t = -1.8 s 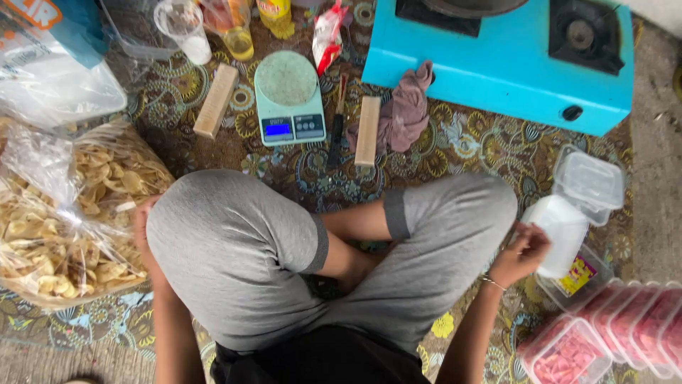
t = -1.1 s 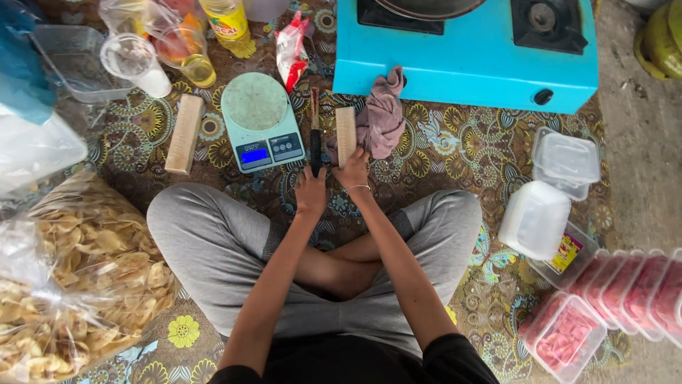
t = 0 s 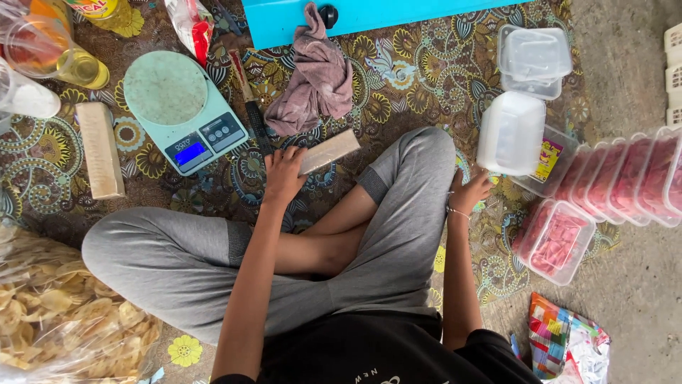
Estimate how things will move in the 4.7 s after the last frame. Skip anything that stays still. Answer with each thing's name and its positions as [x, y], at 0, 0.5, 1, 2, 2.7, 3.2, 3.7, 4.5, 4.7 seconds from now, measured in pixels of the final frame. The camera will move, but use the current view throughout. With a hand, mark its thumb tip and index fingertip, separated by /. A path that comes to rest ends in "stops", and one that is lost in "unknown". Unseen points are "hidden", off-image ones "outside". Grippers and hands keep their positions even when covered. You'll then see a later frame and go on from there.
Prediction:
plastic-wrapped beige block: [320, 156] [324, 149] [324, 146] [317, 140] stops
green-handled knife: hidden hidden [393, 160] [327, 160] [325, 159] [325, 159] [326, 163] [316, 153] [324, 170]
hammer with black grip: [250, 100] [250, 100] [250, 100] [250, 100] [250, 100] [250, 100] [250, 100] [250, 88] [277, 100]
left hand: [303, 174]/[303, 150] [312, 167]/[304, 144] [306, 163]/[296, 144] [301, 154]/[291, 132] [288, 114]/[283, 116] [328, 160]/[323, 165] [326, 161]/[326, 168] [317, 160]/[310, 180] [324, 160]/[327, 166]
right hand: [461, 173]/[475, 165] [450, 181]/[451, 176] [391, 177]/[385, 179] [322, 175]/[332, 165] [323, 176]/[332, 162] [321, 179]/[328, 169] [325, 185]/[336, 175] [248, 110]/[263, 94] [271, 123]/[288, 127]

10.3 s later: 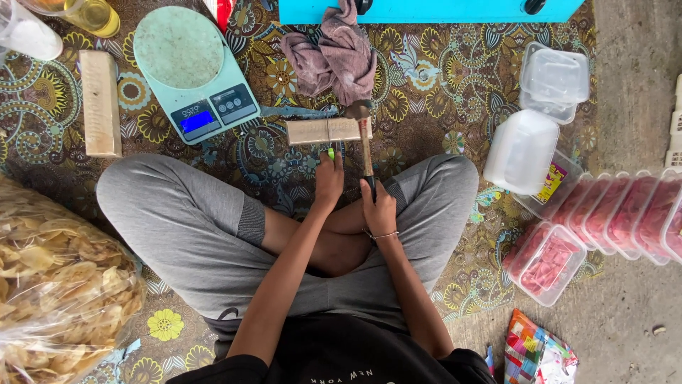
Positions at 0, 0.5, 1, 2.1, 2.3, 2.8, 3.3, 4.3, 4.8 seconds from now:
hammer with black grip: [367, 160] [360, 162] [355, 162] [354, 170] [360, 168] [360, 167] [353, 172] [360, 168] [355, 166]
right hand: [365, 183]/[369, 194] [358, 186]/[367, 186] [356, 185]/[367, 182] [355, 195]/[369, 188] stops

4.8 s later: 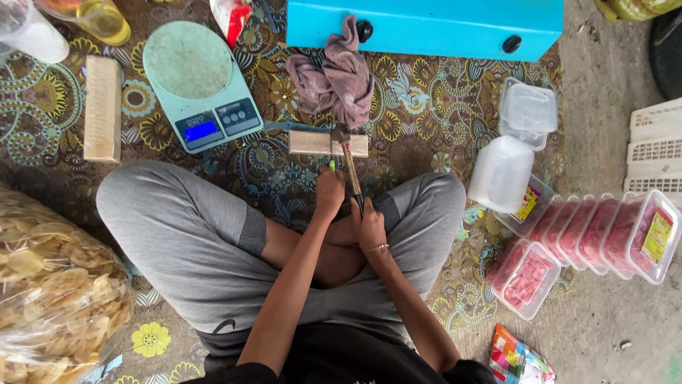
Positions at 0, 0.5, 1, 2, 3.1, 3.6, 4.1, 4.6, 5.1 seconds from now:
green-handled knife: [331, 161] [329, 156] [332, 157] [368, 153] [369, 161] [376, 160] stops

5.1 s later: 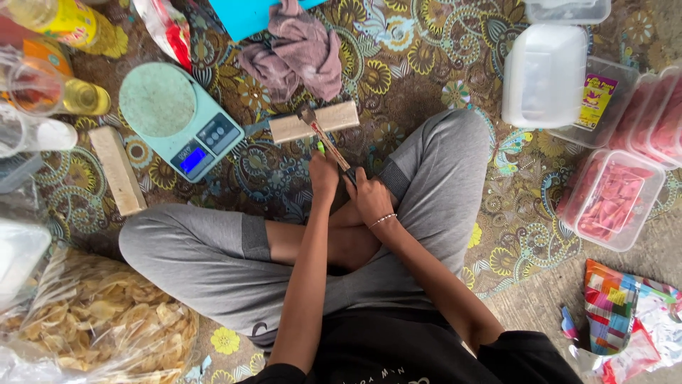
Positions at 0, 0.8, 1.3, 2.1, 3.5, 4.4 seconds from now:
plastic-wrapped beige block: [314, 122] [314, 122] [314, 122] [314, 135] [305, 173] [278, 263]
green-handled knife: [320, 144] [281, 146] [270, 170] [260, 220] stops
hammer with black grip: [337, 157] [364, 136] [389, 83] [380, 94] stops
left hand: [324, 152]/[324, 156] [310, 150]/[316, 158] [312, 169]/[306, 168] [303, 147]/[297, 121] [287, 215]/[325, 180] [231, 330]/[312, 302]
right hand: [346, 181]/[360, 174] [364, 165]/[369, 170] [380, 112]/[395, 105] [329, 145]/[322, 122] [320, 166]/[317, 129] [312, 205]/[284, 199]

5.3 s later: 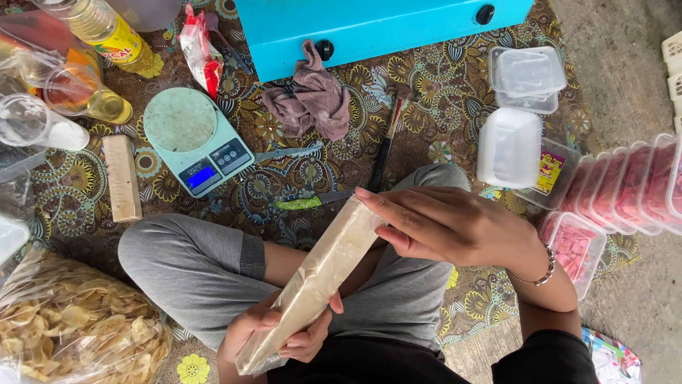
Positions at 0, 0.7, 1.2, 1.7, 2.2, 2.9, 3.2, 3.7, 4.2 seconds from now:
plastic-wrapped beige block: [312, 281] [302, 290] [299, 291] [298, 297] [318, 309] [278, 185] [244, 187] [228, 189] [236, 204]
left hand: [278, 318]/[339, 313] [274, 326]/[336, 331] [270, 331]/[331, 340] [263, 338]/[327, 346] [296, 366]/[353, 337] [271, 211]/[289, 182] [268, 241]/[256, 191] [259, 260]/[232, 205] [305, 256]/[237, 222]
right hand: [383, 232]/[369, 201] [357, 209]/[350, 197] [352, 215]/[351, 204] [375, 235]/[360, 206] [357, 248]/[339, 211] [315, 282]/[324, 246] [306, 297]/[327, 260] [303, 300]/[323, 257] [324, 270]/[332, 252]

